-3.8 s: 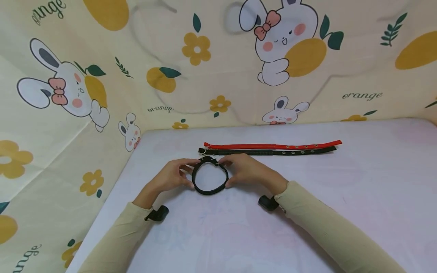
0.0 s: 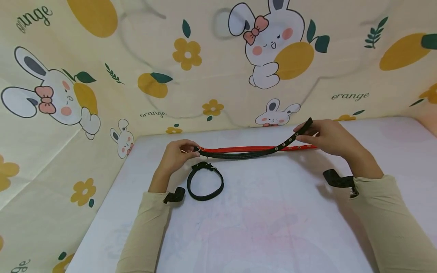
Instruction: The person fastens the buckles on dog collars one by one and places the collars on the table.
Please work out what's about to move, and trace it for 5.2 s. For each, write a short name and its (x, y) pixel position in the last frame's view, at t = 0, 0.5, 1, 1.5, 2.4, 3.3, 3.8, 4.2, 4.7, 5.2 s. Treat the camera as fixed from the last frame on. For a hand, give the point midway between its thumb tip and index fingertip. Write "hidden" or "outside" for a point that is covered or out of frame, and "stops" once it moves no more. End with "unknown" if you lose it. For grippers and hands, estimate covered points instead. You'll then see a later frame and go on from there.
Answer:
black dog collar: (255, 155) (254, 160) (255, 168) (261, 177) (261, 176) (260, 181) (260, 185) (261, 189) (262, 184) (262, 183)
left hand: (203, 151) (203, 140) (208, 140) (219, 143) (235, 153) (238, 154) (243, 157) (244, 156) (236, 146) (238, 148)
right hand: (299, 136) (289, 131) (281, 134) (274, 135) (266, 149) (263, 158) (258, 163) (257, 164) (264, 155) (265, 153)

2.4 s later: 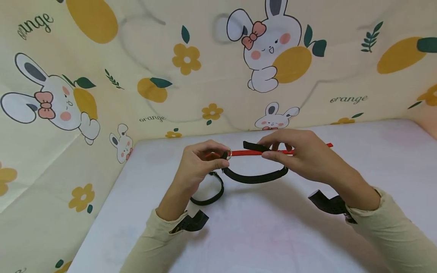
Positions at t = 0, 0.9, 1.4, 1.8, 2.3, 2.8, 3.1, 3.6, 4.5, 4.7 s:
black dog collar: (261, 179) (260, 184) (260, 188) (261, 192) (262, 187) stops
left hand: (234, 156) (237, 157) (242, 160) (244, 159) (235, 150) (237, 151) (242, 156) (245, 158) (238, 153) (238, 154)
right hand: (265, 152) (262, 161) (257, 166) (256, 167) (264, 158) (264, 156) (262, 159) (260, 162) (266, 156) (266, 157)

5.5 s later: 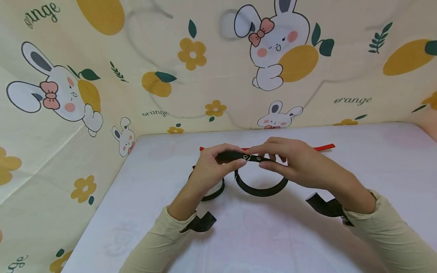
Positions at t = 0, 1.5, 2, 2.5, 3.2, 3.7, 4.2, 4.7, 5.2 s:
black dog collar: (262, 193) (253, 193) (253, 194) (256, 188) (256, 185) (258, 183) stops
left hand: (249, 157) (246, 153) (247, 153) (248, 155) (246, 151) (237, 145) (248, 155) (250, 157) (245, 152)
right hand: (258, 161) (256, 150) (255, 153) (255, 156) (255, 158) (260, 154) (257, 158) (257, 160) (259, 156)

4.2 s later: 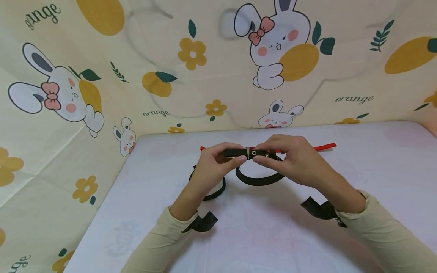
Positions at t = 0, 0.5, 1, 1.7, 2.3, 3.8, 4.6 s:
black dog collar: (259, 181) (260, 181) (260, 183) (260, 181) (257, 183) (254, 178) (252, 170)
left hand: (249, 154) (251, 156) (245, 151) (242, 148) (246, 148) (244, 147) (239, 143)
right hand: (258, 158) (257, 160) (259, 156) (261, 150) (265, 139) (264, 145) (266, 142)

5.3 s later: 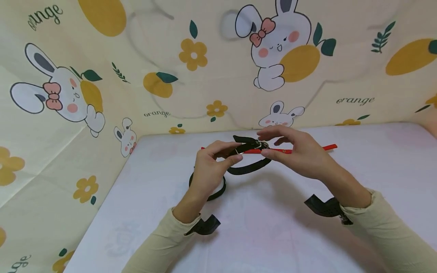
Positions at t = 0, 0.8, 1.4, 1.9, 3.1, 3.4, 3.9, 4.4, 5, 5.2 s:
black dog collar: (250, 168) (250, 167) (250, 157) (250, 155) (255, 174) (250, 173) (250, 174) (251, 175) (249, 179) (248, 183)
left hand: (245, 150) (250, 154) (253, 156) (252, 153) (239, 141) (232, 137) (233, 139) (236, 152) (235, 156) (237, 160)
right hand: (263, 144) (260, 151) (264, 158) (258, 156) (269, 138) (268, 139) (272, 145) (272, 146) (267, 156) (266, 161)

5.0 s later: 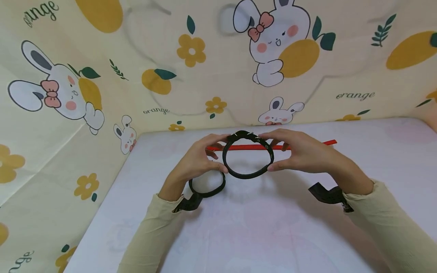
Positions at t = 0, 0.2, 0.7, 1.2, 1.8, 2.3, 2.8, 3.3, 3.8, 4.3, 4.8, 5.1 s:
black dog collar: (248, 176) (247, 179) (247, 188) (248, 193) stops
left hand: (234, 153) (236, 156) (237, 168) (239, 174) (222, 155) (201, 145) (204, 146) (203, 146) (204, 148) (205, 148) (202, 134) (204, 131)
right hand: (266, 153) (265, 157) (263, 168) (264, 174) (285, 149) (327, 138) (328, 145) (319, 141) (314, 140) (310, 137) (310, 125) (309, 122)

